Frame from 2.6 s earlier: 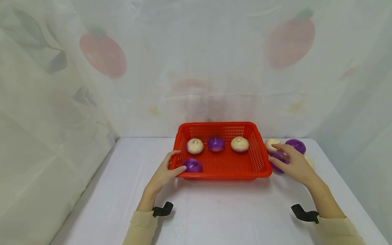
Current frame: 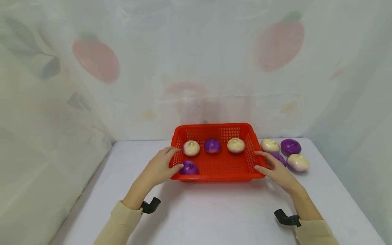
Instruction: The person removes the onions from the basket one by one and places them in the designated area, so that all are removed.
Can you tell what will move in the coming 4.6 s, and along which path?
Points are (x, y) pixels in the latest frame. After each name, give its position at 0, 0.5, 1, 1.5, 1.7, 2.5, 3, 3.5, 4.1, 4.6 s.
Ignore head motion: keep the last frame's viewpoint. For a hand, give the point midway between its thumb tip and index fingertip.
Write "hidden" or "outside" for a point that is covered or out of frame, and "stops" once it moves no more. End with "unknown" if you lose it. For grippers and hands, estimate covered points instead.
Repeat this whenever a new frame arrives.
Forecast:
purple onion: (189, 169) (189, 169) (189, 169) (194, 165) (195, 165) (191, 151) (175, 139) (161, 136) (153, 145) (152, 152)
left hand: (176, 159) (184, 165) (189, 167) (193, 166) (195, 168) (190, 154) (175, 140) (160, 137) (151, 146) (151, 152)

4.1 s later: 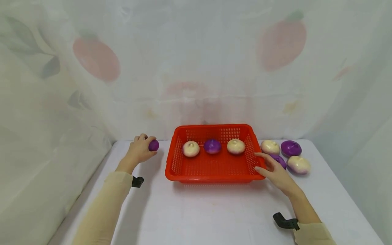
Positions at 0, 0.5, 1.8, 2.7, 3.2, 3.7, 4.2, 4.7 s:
purple onion: (153, 145) (152, 152) (149, 153) stops
white onion: (191, 149) (191, 149) (191, 149) (191, 149) (191, 149) (195, 149) (195, 146) (195, 139)
left hand: (151, 146) (150, 152) (166, 134) (192, 137) (194, 140) (195, 144) (193, 142) (193, 140)

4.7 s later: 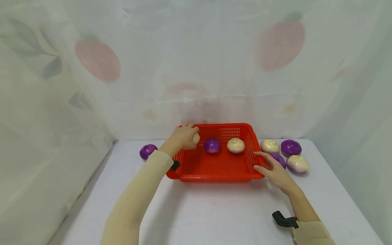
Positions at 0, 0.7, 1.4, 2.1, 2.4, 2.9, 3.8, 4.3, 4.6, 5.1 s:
white onion: (194, 138) (184, 133) (167, 133) (163, 143) (165, 146) (165, 148) (165, 152) stops
left hand: (193, 139) (183, 134) (165, 132) (161, 143) (165, 145) (168, 149) (163, 146) (160, 137) (165, 131) (179, 128)

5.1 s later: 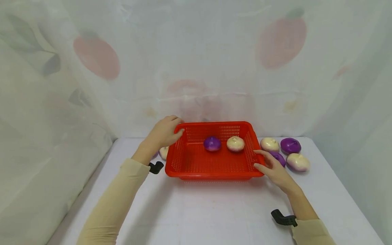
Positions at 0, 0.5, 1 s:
left hand: (179, 126) (194, 125) (202, 129)

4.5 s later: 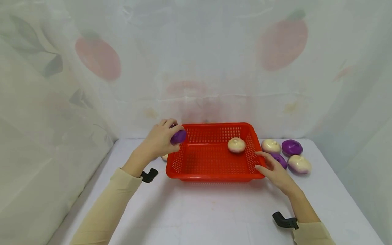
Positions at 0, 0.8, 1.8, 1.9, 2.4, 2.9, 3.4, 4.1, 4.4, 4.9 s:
purple onion: (178, 136) (160, 147) (163, 167) (163, 167) (163, 167) (161, 169) (161, 169) (161, 169) (161, 169) hidden
left hand: (176, 138) (159, 150) (164, 169) (164, 169) (164, 168) (159, 158) (162, 150) (184, 143) (194, 142) (206, 139)

